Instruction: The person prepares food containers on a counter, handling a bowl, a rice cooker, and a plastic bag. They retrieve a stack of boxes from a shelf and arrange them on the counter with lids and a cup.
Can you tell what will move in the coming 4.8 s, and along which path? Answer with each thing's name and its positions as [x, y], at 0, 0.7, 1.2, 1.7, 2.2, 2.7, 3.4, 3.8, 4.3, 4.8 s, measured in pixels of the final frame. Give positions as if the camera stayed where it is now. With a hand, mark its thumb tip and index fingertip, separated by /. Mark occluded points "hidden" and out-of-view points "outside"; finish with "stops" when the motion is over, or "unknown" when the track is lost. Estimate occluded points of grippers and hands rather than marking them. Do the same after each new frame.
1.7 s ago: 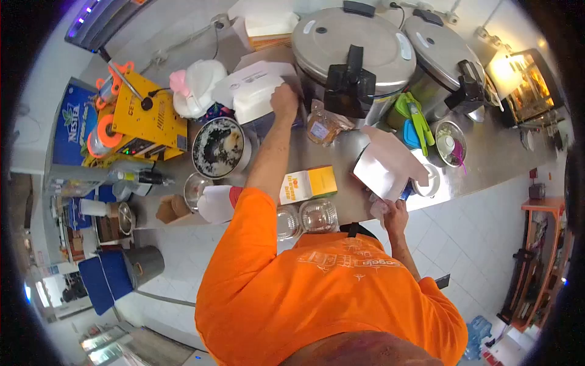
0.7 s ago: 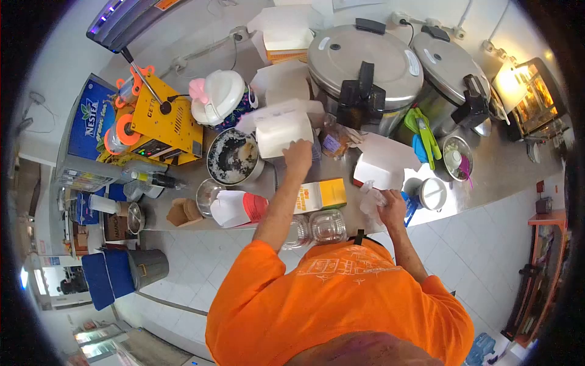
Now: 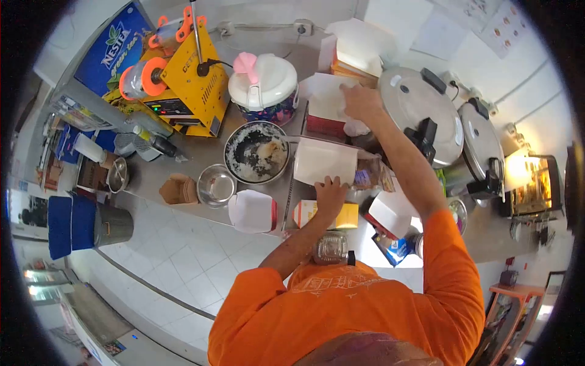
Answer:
stack of navy food boxes with white insides: [324, 162] [326, 159] [326, 143] [329, 160] stops
crumpled clear plastic bag: [356, 128] [354, 123] [466, 129] [477, 265] [423, 324] [426, 317] [397, 308] [411, 305] [422, 303] [406, 304]
stack of red Si Paman boxes: [327, 108] [323, 87] [453, 104] [463, 116] stops
stack of red Si Paman boxes: hidden hidden hidden hidden hidden hidden [447, 212] [447, 212] [438, 202] [433, 193]
left hand: [342, 192]/[343, 188] [344, 187]/[345, 184] [345, 179]/[345, 165] [402, 259]/[399, 242] [424, 320]/[418, 327] [406, 295]/[396, 286] [403, 294]/[403, 288] [446, 249]/[451, 239] [449, 199]/[441, 190] [446, 189]/[439, 178]
right hand: [348, 105]/[349, 94] [346, 110]/[349, 106] [466, 111]/[466, 103] [481, 266]/[487, 257] [423, 329]/[426, 325] [430, 313]/[428, 312] [403, 303]/[396, 304] [417, 301]/[410, 302] [422, 302]/[420, 302] [408, 302]/[403, 303]

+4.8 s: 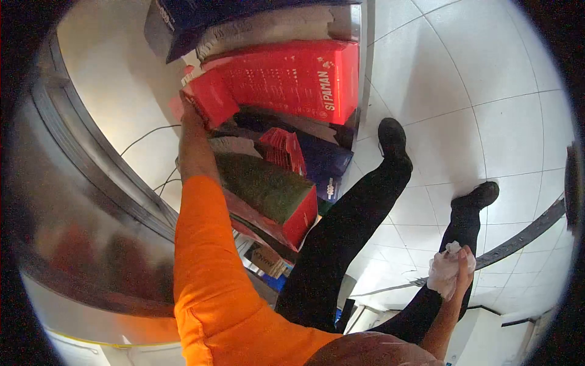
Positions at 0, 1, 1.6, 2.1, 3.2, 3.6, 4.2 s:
crumpled clear plastic bag: [447, 272] [463, 271] [438, 267] [441, 265] [467, 282] [449, 320] outside
stack of red Si Paman boxes: [210, 97] [205, 95] [205, 96] [196, 99] [437, 278] hidden outside
left hand: [179, 92]/[181, 103] [191, 104]/[199, 107] [176, 106]/[182, 114] [169, 114]/[162, 138] [396, 333]/[394, 324] unknown
right hand: [462, 253]/[461, 249] [480, 249]/[474, 244] [459, 250]/[449, 248] [453, 245]/[449, 240] [483, 269]/[473, 263] [505, 333]/[510, 321] outside

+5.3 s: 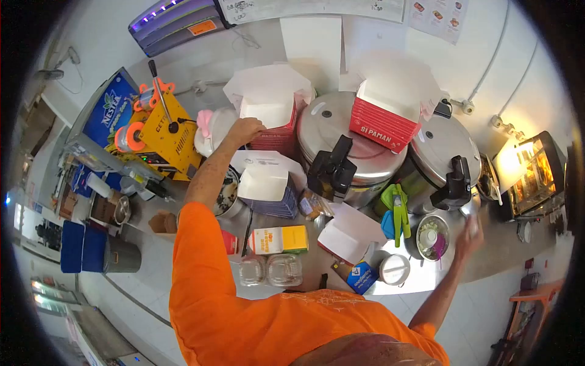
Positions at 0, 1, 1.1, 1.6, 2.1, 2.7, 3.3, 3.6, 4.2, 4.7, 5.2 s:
crumpled clear plastic bag: [470, 209] [311, 110] [296, 115] [287, 125] [416, 321] outside [329, 344] [334, 346] [333, 341] [394, 308] [411, 285]
stack of red Si Paman boxes: [386, 114] [268, 93] [260, 107] [263, 118] [265, 111] stops
stack of red Si Paman boxes: [270, 121] [275, 138] stops
left hand: [261, 133]/[263, 130] [205, 141]/[209, 129] [171, 163]/[173, 151] [185, 266]/[187, 256] [276, 341]/[296, 340] outside [318, 341]/[327, 326] [328, 334]/[336, 323] [330, 330]/[336, 320] [411, 274]/[407, 268] [417, 243]/[416, 244]
right hand: [471, 216]/[471, 212] [313, 100]/[299, 94] [288, 107]/[287, 104] [277, 114]/[279, 106] [450, 318]/[440, 308] outside [338, 346]/[333, 340] [340, 348]/[338, 343] [342, 340]/[337, 336] [402, 303]/[402, 300] [421, 280]/[416, 277]

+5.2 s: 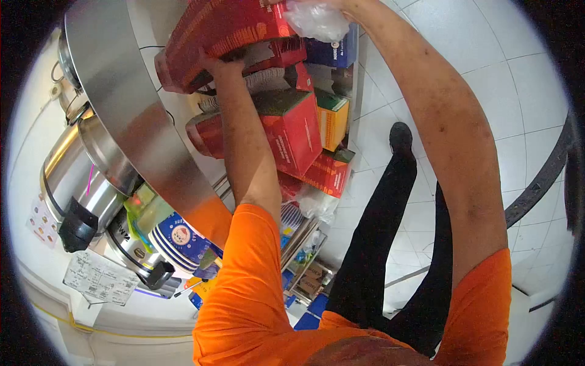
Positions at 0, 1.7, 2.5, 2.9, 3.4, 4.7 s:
stack of navy food boxes with white insides: [200, 264] [200, 264] [200, 264] [200, 264] [200, 264] [202, 278]
crumpled clear plastic bag: [316, 20] outside outside [226, 326] hidden hidden
tall stack of red and green boxes: [224, 35] hidden outside [194, 350] [213, 344] [201, 340]
right hand: outside/[292, 1] outside/[507, 358] outside/[189, 355] [210, 326]/[205, 311] [219, 331]/[207, 316] [204, 288]/[203, 284]

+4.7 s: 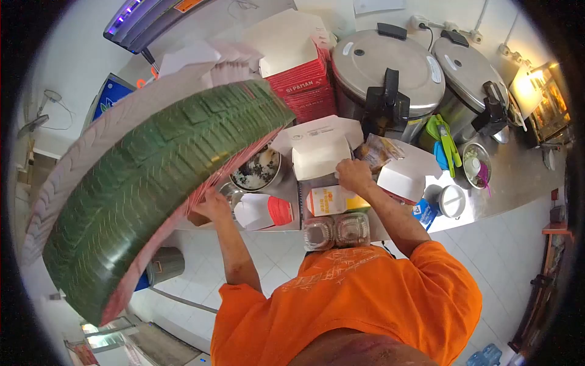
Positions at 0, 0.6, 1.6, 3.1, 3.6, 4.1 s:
crumpled clear plastic bag: hidden hidden hidden [280, 125] [385, 287] [389, 319]
tall stack of red and green boxes: [155, 188] [205, 135] [279, 96] [289, 93] [278, 94] [274, 97]
left hand: [207, 184]/[187, 181] [255, 149]/[235, 138] [260, 123]/[250, 113] [230, 170]/[215, 152] [269, 116]/[243, 93] [404, 307]/[411, 297]
right hand: [339, 174]/[343, 172] [347, 187]/[349, 186] [342, 181]/[345, 169] [249, 111]/[254, 96] [393, 283]/[397, 281] [396, 310]/[408, 319]

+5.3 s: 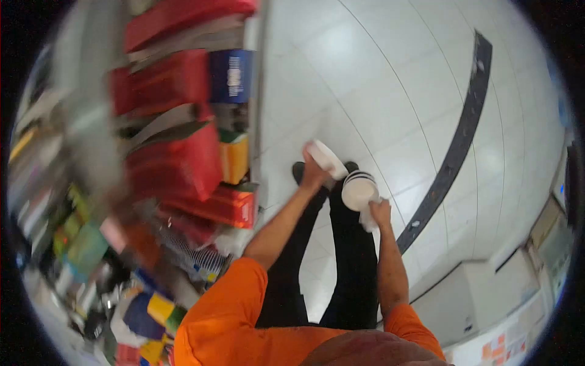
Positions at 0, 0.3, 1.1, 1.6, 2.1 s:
crumpled clear plastic bag: [368, 218] [328, 355] [133, 290] [131, 285] [142, 297]
blue and white paper cup: [359, 190] [274, 364] [121, 271] [119, 268] [136, 288]
round white divided lid: [327, 159] outside [118, 277] [115, 271] [129, 288]
clear bag of brown food: [118, 293] [118, 293] [118, 293] [127, 302] [114, 313]
left hand: [335, 169]/[309, 145] outside [142, 350]/[128, 348] [114, 315]/[113, 311] [124, 337]/[117, 334]
right hand: [370, 202]/[378, 200] [283, 343]/[292, 319] [118, 294]/[119, 269] [116, 286]/[117, 266] [130, 298]/[128, 281]

